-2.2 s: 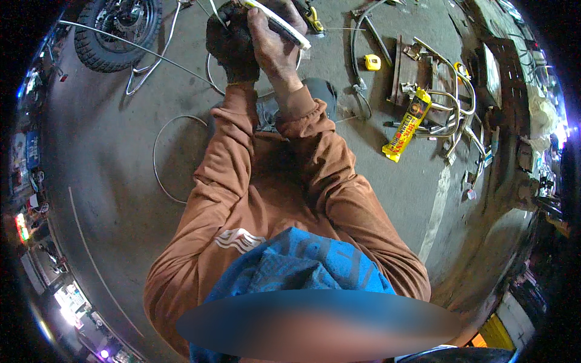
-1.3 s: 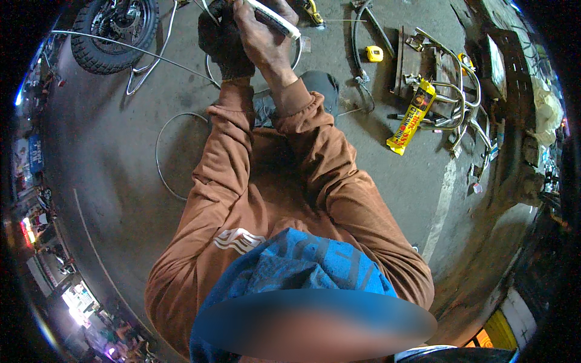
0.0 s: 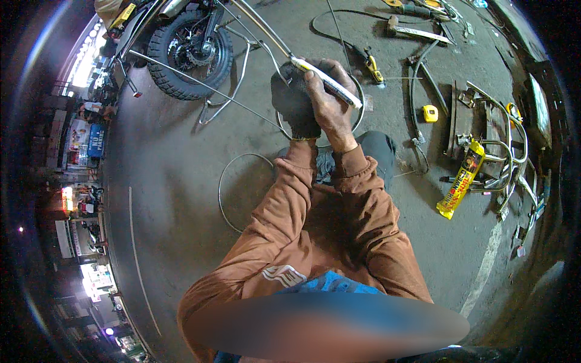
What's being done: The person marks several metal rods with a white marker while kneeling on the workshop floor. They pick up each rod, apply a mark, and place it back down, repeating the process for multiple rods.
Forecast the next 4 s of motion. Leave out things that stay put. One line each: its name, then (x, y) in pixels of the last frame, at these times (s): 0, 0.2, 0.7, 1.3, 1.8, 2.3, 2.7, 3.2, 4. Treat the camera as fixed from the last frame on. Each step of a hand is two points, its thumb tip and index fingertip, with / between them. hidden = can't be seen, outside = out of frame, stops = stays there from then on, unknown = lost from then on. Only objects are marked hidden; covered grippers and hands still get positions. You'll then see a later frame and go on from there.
white marker pen: (328, 82) (328, 82) (345, 92) (349, 97) (346, 94) (342, 91) (337, 89) (336, 88) (380, 108)
thin white strip: (274, 62) (274, 62) (279, 75) stops
metal rod frame: (268, 32) (267, 32) hidden hidden hidden hidden hidden hidden (317, 87)
left hand: (309, 73)/(308, 71) (306, 74)/(307, 70) (292, 72)/(298, 66) stops
right hand: (307, 71)/(307, 66) (307, 72)/(307, 67) (305, 68)/(306, 61) (303, 68)/(302, 61) (301, 65)/(301, 59) (301, 65)/(302, 58) (299, 68)/(300, 60) (300, 66)/(301, 57) (363, 71)/(352, 58)

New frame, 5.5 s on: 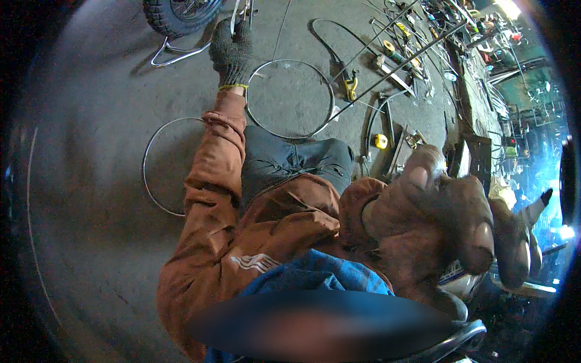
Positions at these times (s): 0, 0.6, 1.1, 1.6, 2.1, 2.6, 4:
white marker pen: (508, 231) (335, 145) outside outside outside outside hidden
left hand: (245, 21)/(233, 26) (249, 19)/(241, 16) (248, 21)/(242, 19) (250, 22)/(241, 22) (249, 23)/(242, 25) (251, 20)/(244, 23) (249, 14)/(244, 9)
right hand: (424, 219)/(449, 173) (303, 140)/(327, 88) outside outside outside outside outside

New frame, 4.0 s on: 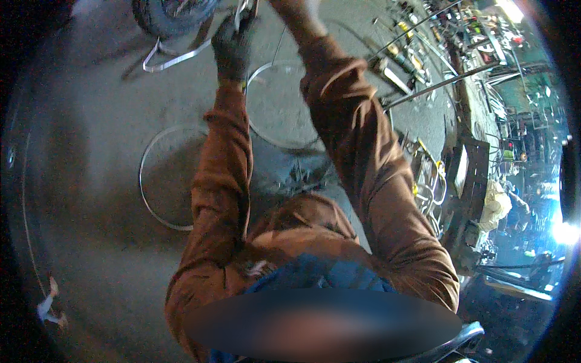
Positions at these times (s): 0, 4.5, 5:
right hand: outside (255, 17)/(266, 15) (258, 18)/(271, 15)

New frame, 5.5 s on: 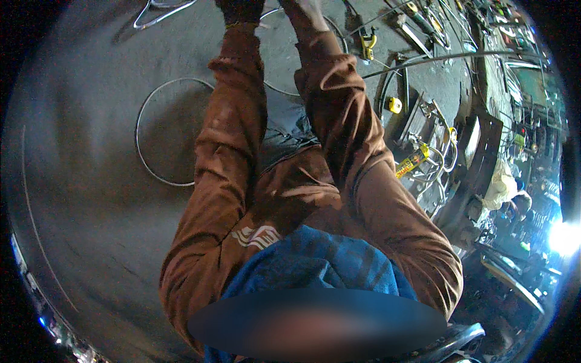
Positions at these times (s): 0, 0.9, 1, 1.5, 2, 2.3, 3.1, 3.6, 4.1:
white marker pen: hidden (340, 140) (372, 164) (437, 28) (427, 35) (408, 64) (410, 120) (407, 119) (382, 90)
thin white strip: hidden (310, 54) (305, 52) (282, 40) (259, 31) (226, 1) (260, 8) (393, 76) (394, 28)
metal rod frame: hidden (404, 1) (404, 1) outside (444, 22) (450, 33) (433, 98) (456, 76) (468, 27)
right hand: outside (346, 111)/(327, 116) (373, 138)/(363, 136) (436, 21)/(437, 20) (429, 24)/(423, 23) (417, 47)/(413, 45) (420, 101)/(415, 93) (417, 98)/(411, 93) (396, 72)/(387, 67)

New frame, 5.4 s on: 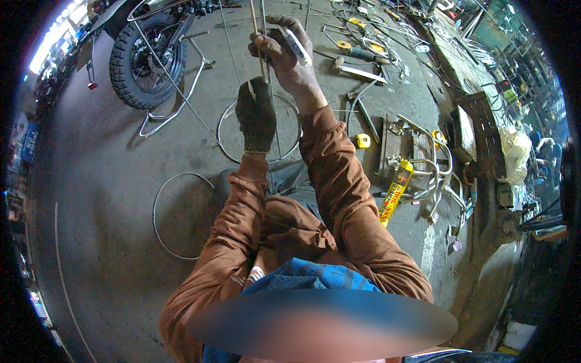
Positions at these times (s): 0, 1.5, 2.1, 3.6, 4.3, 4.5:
white marker pen: (296, 46) (299, 44) (299, 45) (296, 90) (305, 43) hidden
metal rod frame: (261, 50) (265, 56) (266, 58) (263, 60) (268, 63) (269, 69)
left hand: (265, 83)/(261, 83) (270, 94)/(268, 89) (271, 93)/(266, 86) (272, 87)/(265, 84) stops
right hand: (258, 38)/(270, 21) (264, 33)/(275, 21) (264, 32)/(272, 22) (267, 79)/(288, 61) (274, 39)/(266, 38) (273, 51)/(265, 41)

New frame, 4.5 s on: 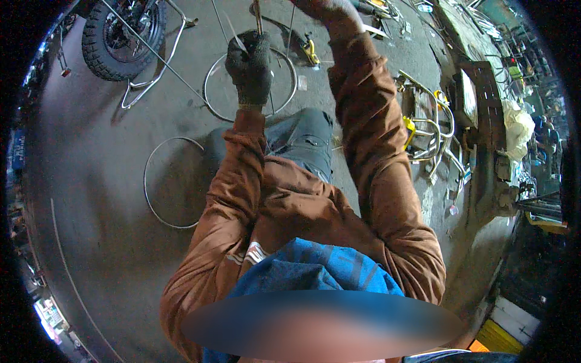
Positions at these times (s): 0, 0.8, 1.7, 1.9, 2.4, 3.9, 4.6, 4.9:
white marker pen: hidden hidden outside outside outside (306, 64) (295, 65) (295, 67)
metal rod frame: (258, 16) (261, 16) outside outside (259, 4) hidden hidden hidden
right hand: outside outside outside outside outside (277, 49)/(275, 43) (273, 48)/(273, 41) (271, 48)/(272, 40)

